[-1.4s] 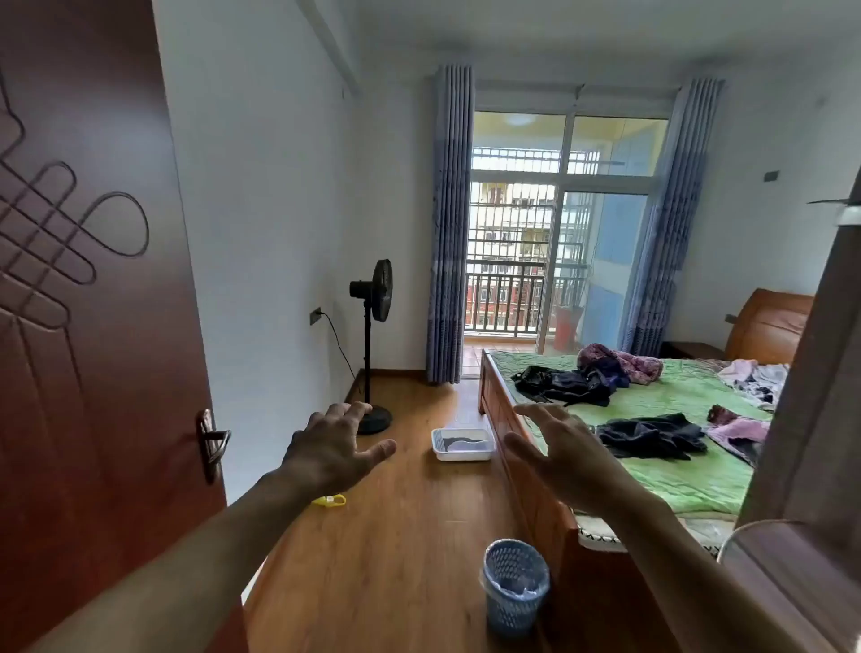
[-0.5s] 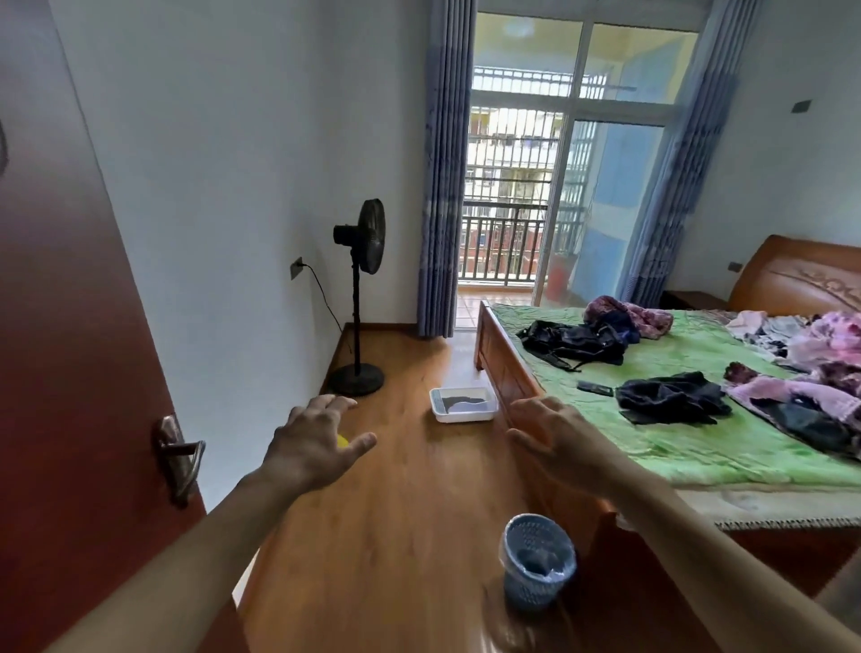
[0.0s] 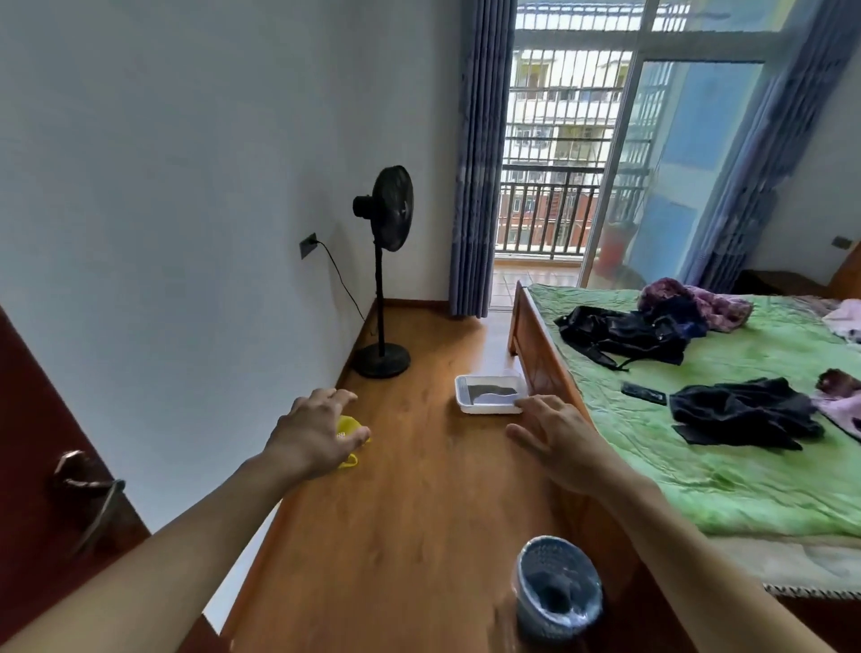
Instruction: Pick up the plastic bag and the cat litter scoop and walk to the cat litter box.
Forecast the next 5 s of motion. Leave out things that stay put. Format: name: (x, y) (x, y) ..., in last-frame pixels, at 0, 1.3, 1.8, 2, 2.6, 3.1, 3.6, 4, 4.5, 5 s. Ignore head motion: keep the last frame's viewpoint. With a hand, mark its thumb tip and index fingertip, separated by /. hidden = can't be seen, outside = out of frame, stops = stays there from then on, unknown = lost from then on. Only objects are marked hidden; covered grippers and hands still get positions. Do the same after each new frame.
yellow plastic bag: (348, 436) (348, 436) (348, 436) (348, 436) (348, 436) (348, 436) (348, 436) (348, 436) (341, 421) (366, 374)
white cat litter scoop: hidden (338, 445) (338, 445) (338, 445) (338, 445) (338, 445) (338, 445) (338, 445) (341, 432) (352, 374)
left hand: (370, 427)/(354, 392) (340, 326)/(330, 318) (350, 313)/(340, 311) (348, 313)/(338, 312) (341, 317)/(333, 320) (345, 365)/(338, 367) (351, 426)/(344, 425) (347, 452)/(344, 450) (343, 438)/(344, 434) (347, 373)/(344, 374)
right hand: (505, 425)/(512, 398) (401, 306)/(405, 303) (399, 299)/(400, 299) (390, 299)/(391, 300) (378, 295)/(380, 301) (372, 346)/(372, 348) (370, 407)/(366, 407) (362, 436)/(359, 436) (363, 419)/(363, 421) (377, 364)/(372, 365)

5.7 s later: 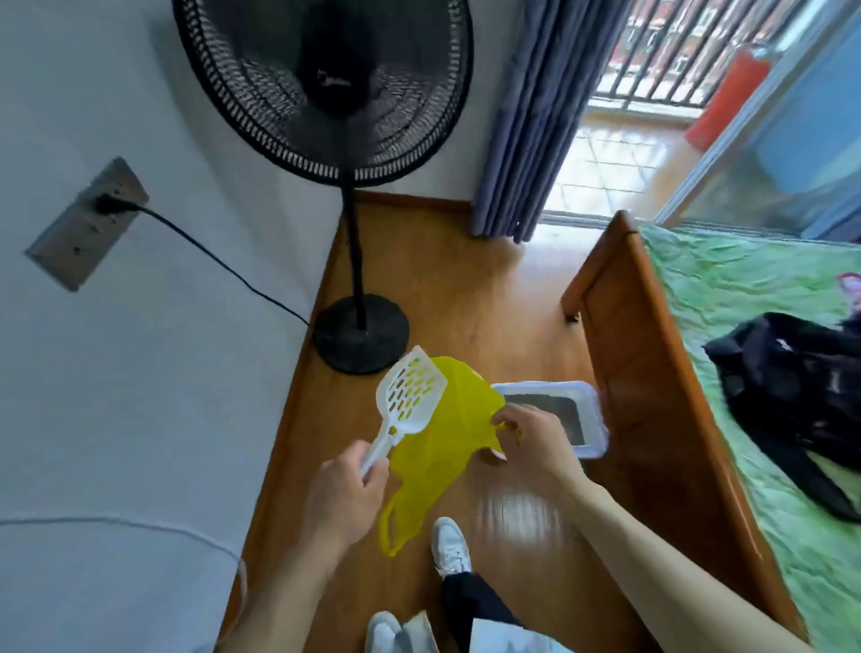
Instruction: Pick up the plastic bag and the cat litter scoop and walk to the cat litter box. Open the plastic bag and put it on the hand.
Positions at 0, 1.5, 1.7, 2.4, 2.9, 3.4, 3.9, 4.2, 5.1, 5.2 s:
yellow plastic bag: (441, 438) (753, 559) (701, 510) (564, 478) (540, 472) (548, 484) (573, 493) (584, 495) stops
white cat litter scoop: (401, 408) (629, 422) (593, 385) (527, 405) (505, 408) (505, 417) stops
left hand: (383, 455)/(382, 469) (617, 450)/(610, 446) (580, 411)/(575, 406) (517, 427)/(513, 421) (501, 430)/(500, 417) (556, 454)/(547, 439) (574, 461)/(578, 463) (575, 452)/(578, 450) (571, 457)/(566, 446) (574, 466)/(567, 448)
right hand: (503, 435)/(491, 427) (763, 497)/(755, 491) (709, 457)/(701, 450) (596, 459)/(591, 451) (570, 453)/(568, 450) (574, 454)/(571, 452) (583, 471)/(588, 457) (590, 466)/(589, 469) (575, 470)/(582, 457) (573, 471)/(581, 456)

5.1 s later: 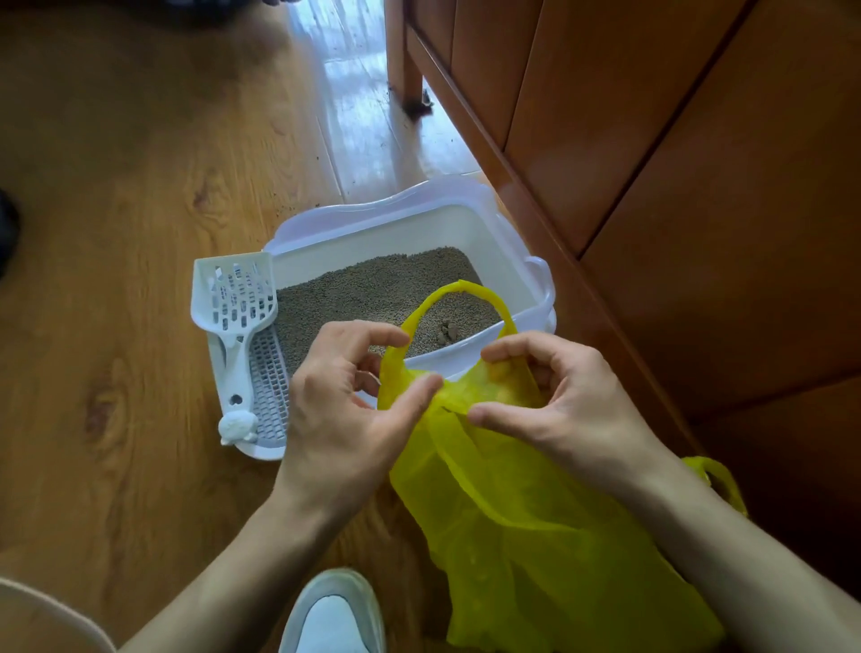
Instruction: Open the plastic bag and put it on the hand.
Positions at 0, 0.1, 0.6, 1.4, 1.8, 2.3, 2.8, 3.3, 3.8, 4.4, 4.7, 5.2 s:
yellow plastic bag: (538, 518) (537, 521) (471, 510) (456, 539) (468, 530) (445, 512) (467, 528) (462, 509) (459, 536) (476, 516) (471, 490) (468, 508)
left hand: (437, 374)/(411, 340) (459, 406)/(418, 345) (385, 379)/(387, 379) (431, 379)/(437, 385) (421, 400)/(421, 377) (365, 380)/(394, 396) (474, 453)/(441, 389) (428, 401)/(436, 407) (421, 446)/(421, 395) (442, 481)/(437, 424) (419, 431)/(407, 379) (387, 381)/(410, 390)
right hand: (467, 418)/(483, 358) (463, 426)/(482, 356) (509, 384)/(504, 389) (468, 424)/(471, 380) (491, 394)/(500, 410) (511, 396)/(514, 410) (513, 380)/(512, 404) (535, 391)/(531, 399) (492, 403)/(497, 411) (500, 397)/(507, 421) (498, 403)/(501, 430) (504, 406)/(502, 422)

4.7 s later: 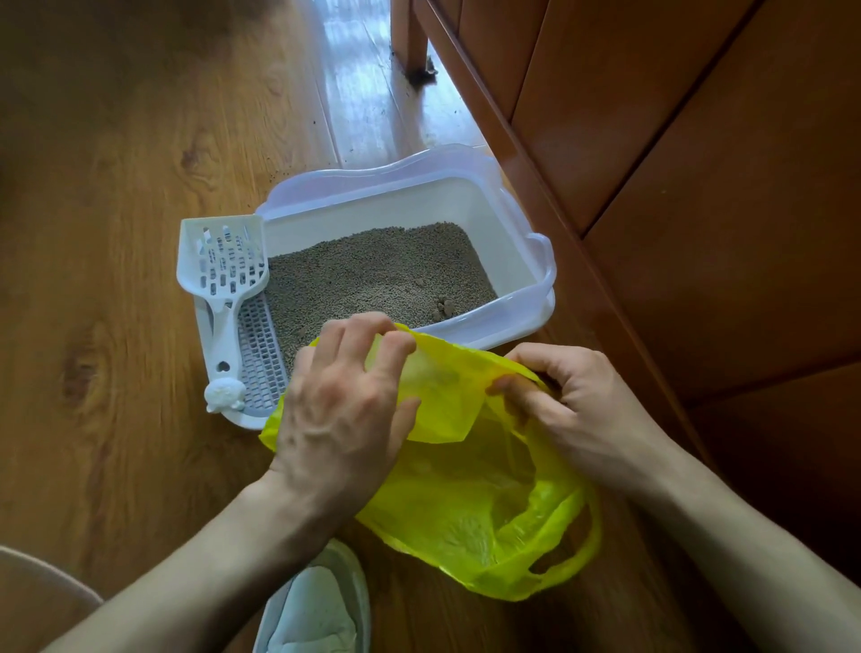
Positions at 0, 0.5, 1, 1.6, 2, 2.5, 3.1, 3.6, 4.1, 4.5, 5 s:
yellow plastic bag: (464, 464) (460, 482) (439, 516) (485, 505) (476, 500) (478, 479) (481, 502) (489, 534) (483, 508) (486, 506) (469, 484)
left hand: (413, 404)/(403, 351) (382, 351)/(406, 361) (409, 403)/(419, 378) (458, 410)/(405, 410) (401, 367)/(405, 335) (327, 333)/(309, 292) (421, 378)/(420, 378) (447, 382)/(446, 391) (354, 356)/(360, 341) (385, 393)/(371, 329) (350, 351)/(354, 345)
right hand: (495, 378)/(498, 404) (501, 381)/(499, 397) (468, 415)/(457, 397) (489, 379)/(487, 397) (494, 380)/(492, 399) (510, 377)/(507, 395) (506, 373)/(502, 391) (452, 413)/(448, 391) (494, 375)/(495, 400) (497, 365)/(497, 392) (509, 390)/(503, 401)

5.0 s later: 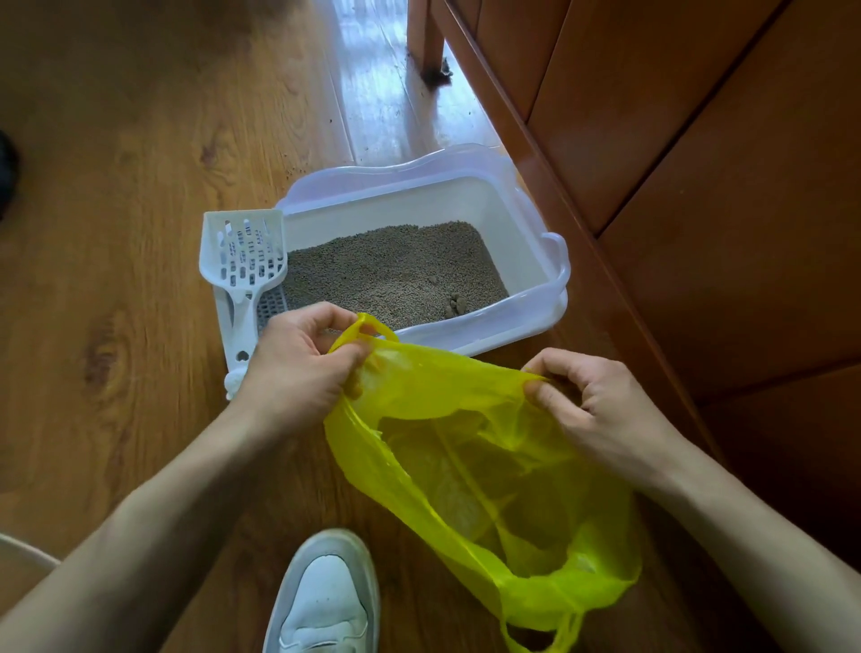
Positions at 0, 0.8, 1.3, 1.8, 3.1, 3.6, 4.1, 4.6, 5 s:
yellow plastic bag: (484, 474) (504, 508) (493, 496) (487, 510) (462, 486) (448, 481) (464, 487) (464, 518) (468, 499)
left hand: (370, 341)/(374, 335) (429, 345)/(420, 317) (436, 363)/(436, 366) (425, 394)/(432, 357) (420, 375)/(416, 364) (444, 379)/(450, 391) (406, 351)/(421, 352) (425, 372)/(440, 374) (440, 406)/(427, 351)
right hand: (524, 383)/(519, 394) (498, 366)/(479, 365) (508, 357)/(504, 376) (493, 378)/(488, 389) (510, 352)/(506, 370) (462, 397)/(458, 376) (508, 364)/(512, 383) (461, 423)/(455, 389) (486, 375)/(495, 406)

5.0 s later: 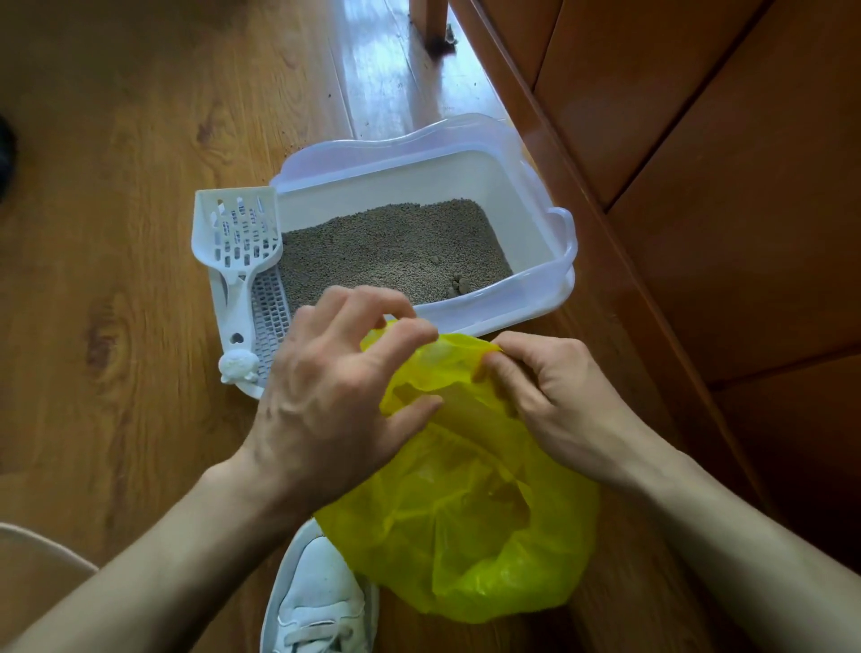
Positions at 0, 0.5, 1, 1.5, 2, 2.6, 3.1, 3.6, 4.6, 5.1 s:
yellow plastic bag: (464, 485) (466, 496) (475, 481) (462, 487) (458, 470) (449, 446) (451, 438) (451, 451) (418, 454) (434, 462)
left hand: (435, 389)/(421, 332) (397, 352)/(407, 363) (432, 410)/(418, 350) (405, 372)/(406, 335) (359, 325)/(371, 320) (333, 347)/(343, 340) (361, 363)/(338, 337) (397, 480)/(409, 403) (330, 536)/(364, 391) unknown
right hand: (484, 356)/(493, 389) (496, 358)/(495, 373) (480, 354)/(481, 372) (494, 340)/(513, 377) (478, 388)/(499, 356) (502, 390)/(541, 362) (575, 401)/(555, 412) (573, 420)/(538, 433) (498, 547)/(457, 386) (516, 528)/(488, 384)

